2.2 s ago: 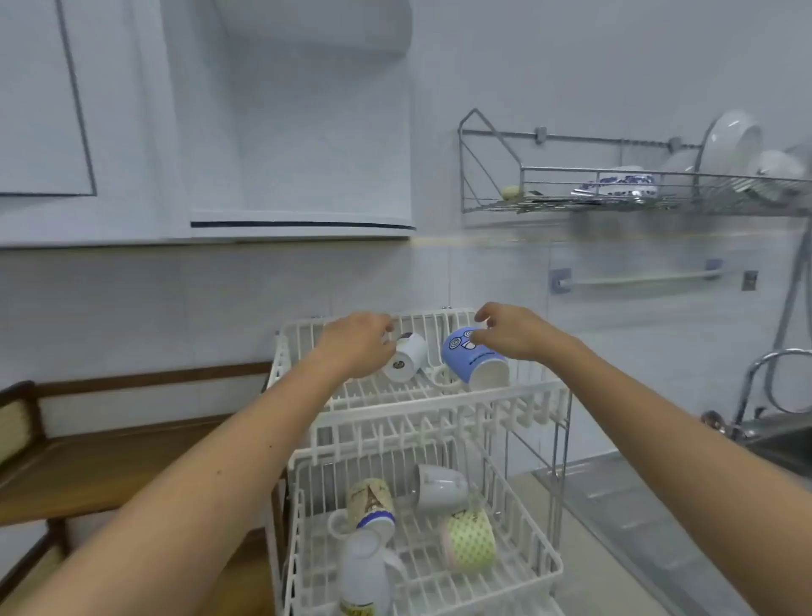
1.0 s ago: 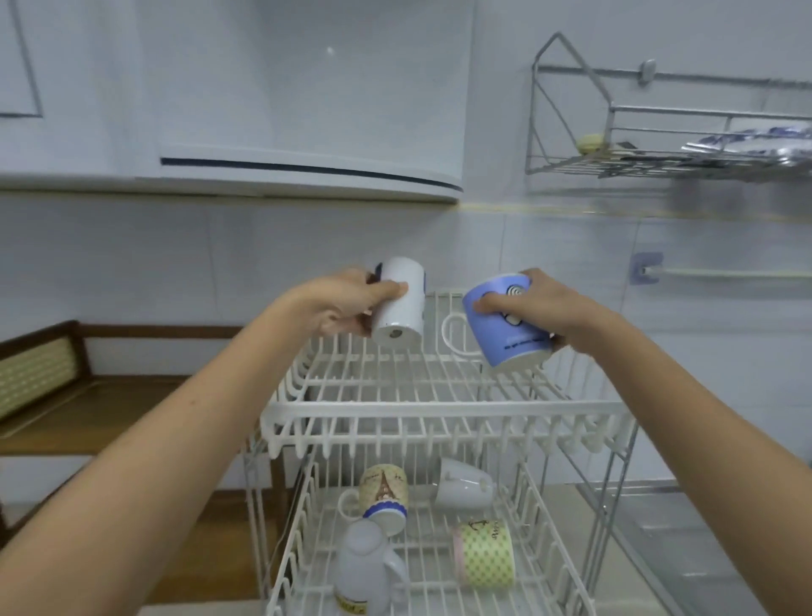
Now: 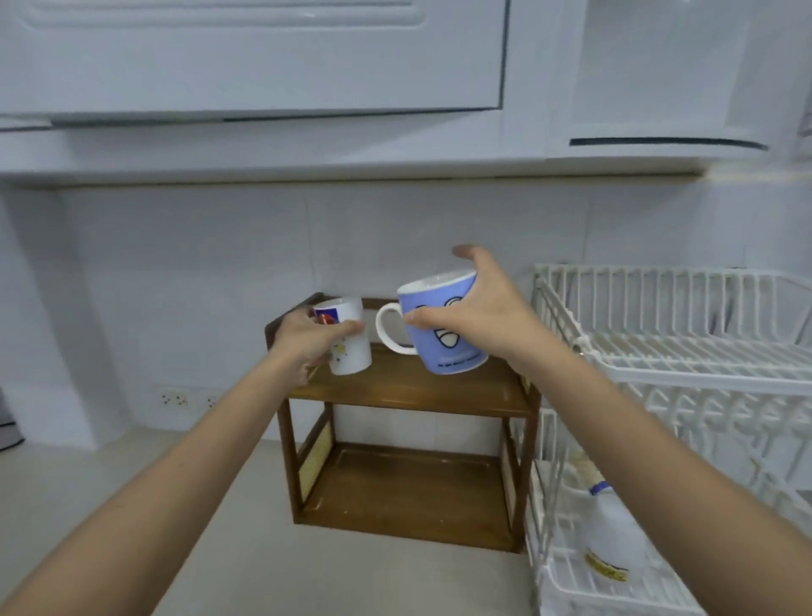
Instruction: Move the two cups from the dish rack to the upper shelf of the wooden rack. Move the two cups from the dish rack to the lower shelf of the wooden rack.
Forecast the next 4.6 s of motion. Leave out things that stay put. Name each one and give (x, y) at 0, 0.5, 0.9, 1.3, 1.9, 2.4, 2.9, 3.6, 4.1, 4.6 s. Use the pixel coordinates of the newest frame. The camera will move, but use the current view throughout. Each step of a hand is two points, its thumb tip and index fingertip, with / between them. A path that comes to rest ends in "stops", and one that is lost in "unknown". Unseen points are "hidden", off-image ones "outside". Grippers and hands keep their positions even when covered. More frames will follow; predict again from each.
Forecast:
blue cartoon face mug: (443, 323) (412, 340) (407, 341) stops
white Jotun mug: (613, 540) hidden hidden hidden hidden hidden hidden (622, 550) (664, 515) outside
green dotted anchor mug: (742, 544) (742, 544) (742, 544) (742, 544) (742, 544) (742, 544) (742, 544) (729, 537) (737, 518) (754, 604)
left hand: (362, 321)/(335, 313) (367, 331)/(344, 323) (363, 338)/(342, 322) (361, 342)/(338, 324) (348, 349)/(327, 325) (482, 455)/(491, 422) (633, 556)/(663, 521) (620, 573)/(623, 507) (701, 552)/(625, 485) outside
right hand: (411, 311)/(452, 247) (384, 328)/(429, 301) (381, 332)/(425, 308) (388, 347)/(423, 312) (398, 358)/(436, 322) (548, 480)/(541, 455) (748, 541)/(765, 537) (736, 489)/(735, 543) (742, 493)/(729, 499) outside/(706, 552)

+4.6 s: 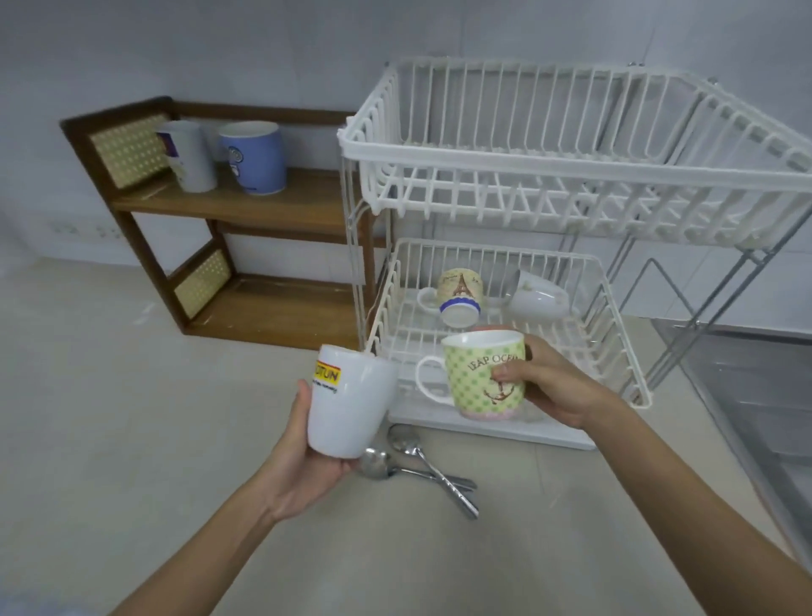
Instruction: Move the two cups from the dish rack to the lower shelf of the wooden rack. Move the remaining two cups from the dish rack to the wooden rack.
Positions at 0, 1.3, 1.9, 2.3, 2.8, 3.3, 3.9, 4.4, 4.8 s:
white Jotun mug: (349, 401) (224, 305) (229, 283) stops
green dotted anchor mug: (485, 373) (288, 305) (286, 295) stops
tall white Jotun mug: (538, 297) (538, 297) (538, 297) (538, 297) (538, 297) (538, 297) (538, 297) (517, 307) (523, 301)
left hand: (307, 379)/(371, 388) (228, 305)/(201, 291) (238, 300)/(208, 282) (230, 307)/(209, 275) (238, 353)/(249, 327) (391, 393)/(414, 384) (453, 307)/(438, 291) (490, 295)/(449, 282) (486, 306)/(442, 279)
right hand: (491, 378)/(470, 340) (260, 295)/(308, 285) (262, 299)/(306, 282) (262, 305)/(307, 284) (284, 330)/(296, 300) (463, 356)/(462, 338) (543, 323)/(560, 301) (521, 321)/(537, 277) (520, 317)/(541, 280)

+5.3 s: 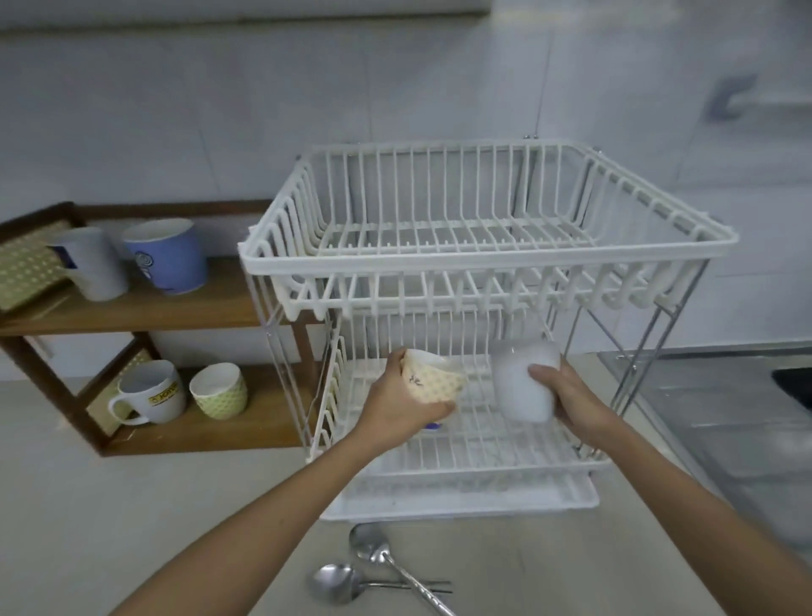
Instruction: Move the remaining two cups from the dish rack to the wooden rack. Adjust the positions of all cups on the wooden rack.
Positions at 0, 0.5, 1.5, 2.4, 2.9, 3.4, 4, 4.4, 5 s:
cream Eiffel Tower mug: (433, 385) (309, 495) (168, 394) (188, 383) (266, 387) (288, 384) stops
tall white Jotun mug: (525, 380) (427, 459) (205, 258) (246, 256) stops
left hand: (454, 408)/(417, 353) (314, 547)/(310, 441) (182, 411)/(154, 361) (199, 385)/(178, 359) (281, 389)/(251, 365) (307, 391)/(273, 368) (192, 510)/(200, 483) (87, 394)/(103, 370) (88, 242)/(102, 205)
right hand: (524, 371)/(523, 346) (444, 434)/(378, 416) (145, 252)/(230, 216) (210, 414)/(233, 376) (227, 540)/(267, 487) (227, 541)/(267, 488) (228, 543)/(269, 491) (151, 427)/(162, 391) (111, 244)/(167, 209)

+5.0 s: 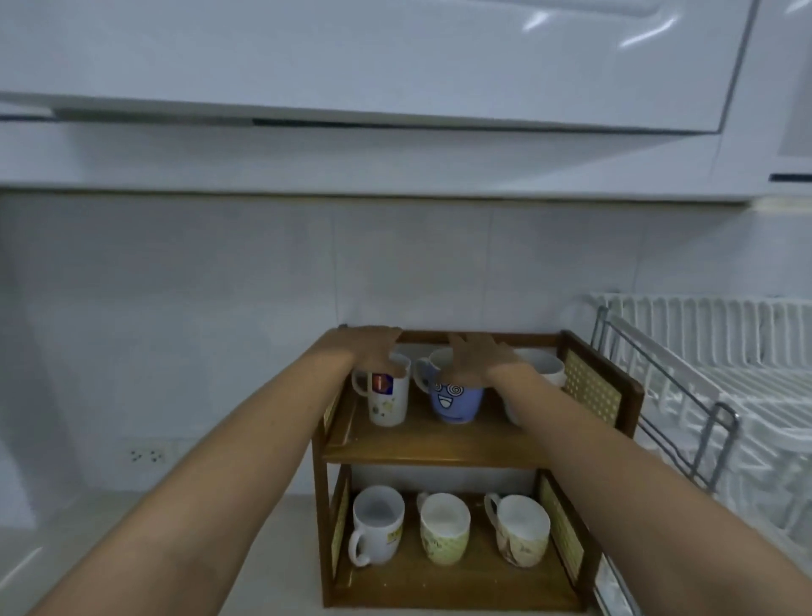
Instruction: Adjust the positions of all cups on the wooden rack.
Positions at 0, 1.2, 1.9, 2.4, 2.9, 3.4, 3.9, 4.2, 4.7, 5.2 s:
white mug with red and blue logo: (387, 390) (377, 372) (377, 372) (377, 372) (377, 372) (380, 389) stops
tall white Jotun mug: (542, 375) (531, 394) (541, 391) stops
left hand: (408, 370)/(398, 332) (486, 378)/(462, 361) (485, 379)/(456, 356) (485, 380)/(456, 356) (484, 380)/(457, 353) (404, 358)/(373, 356) (394, 370)/(373, 366) (414, 399)/(413, 370) (389, 519)/(386, 480) (403, 511)/(391, 486)
right hand: (428, 373)/(453, 339) (499, 372)/(517, 366) (545, 391)/(538, 347) (528, 380)/(525, 341) (526, 382)/(524, 341) (462, 365)/(466, 329) (449, 389)/(461, 353) (457, 407)/(455, 376) (447, 529)/(451, 497) (448, 553)/(445, 498)

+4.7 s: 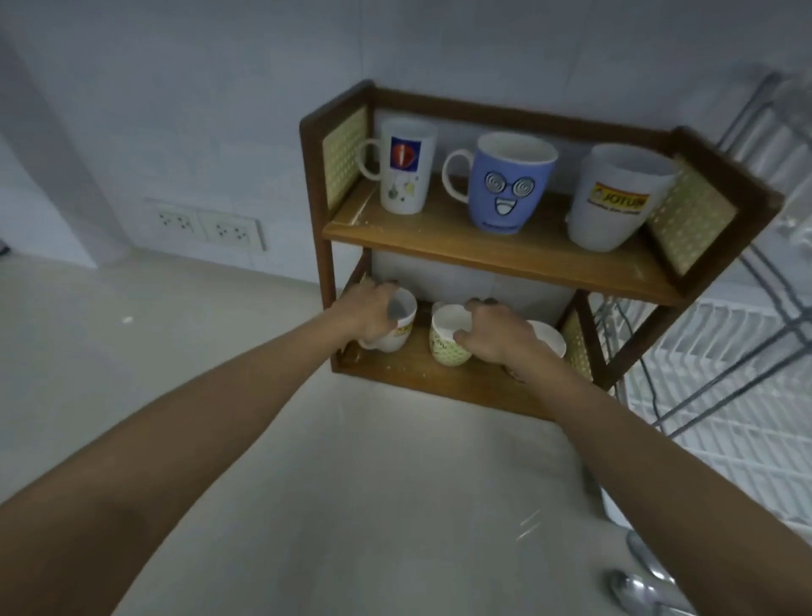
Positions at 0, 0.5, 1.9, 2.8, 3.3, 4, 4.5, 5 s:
white Jotun mug: (392, 321) (386, 327) (400, 326) (415, 321) (415, 321) (415, 321) (397, 324) (387, 315)
green dotted anchor mug: (450, 335) (451, 337) (465, 343) (470, 343) (465, 341) (459, 338) stops
cream Eiffel Tower mug: (546, 343) (546, 343) (546, 343) (532, 355) (537, 357) stops
left hand: (396, 314)/(400, 280) (413, 312)/(406, 290) (380, 332)/(416, 294) (472, 352)/(471, 298) (477, 350)/(466, 306) (456, 314)/(436, 270) (408, 329)/(400, 287) (439, 368)/(439, 316)
right hand: (453, 333)/(465, 308) (452, 356)/(460, 311) (456, 351)/(452, 308) (511, 318)/(532, 307) (515, 355)/(524, 329) (487, 333)/(499, 298) (451, 348)/(466, 302) (484, 351)/(502, 311)

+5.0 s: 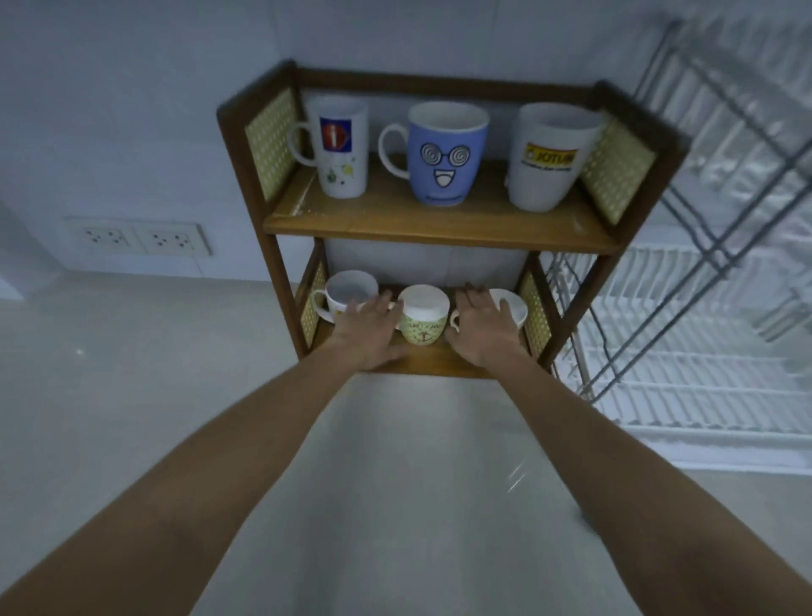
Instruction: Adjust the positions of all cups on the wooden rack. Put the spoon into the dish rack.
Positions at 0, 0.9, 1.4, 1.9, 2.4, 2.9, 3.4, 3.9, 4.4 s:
metal spoon with oval bowl: (639, 498) (639, 498) (639, 498) (650, 508) (653, 499) (696, 469) (728, 354) (679, 359) (663, 364)
metal spoon with round bowl: (628, 524) (628, 524) (628, 524) (639, 526) (612, 564) (663, 551) (676, 374) (637, 371) (628, 377)
left hand: (406, 346)/(400, 296) (600, 537)/(610, 519) (655, 587)/(649, 539) (653, 552)/(637, 533) (622, 543)/(605, 522) (679, 573)/(651, 554) (694, 364)/(701, 362) (653, 365)/(646, 359) (639, 365)/(626, 354)
right hand: (447, 323)/(460, 282) (665, 521)/(655, 498) (704, 554)/(691, 524) (694, 540)/(684, 531) (706, 527)/(699, 527) (748, 500)/(748, 501) (749, 370)/(745, 373) (707, 373)/(698, 376) (704, 376)/(689, 383)

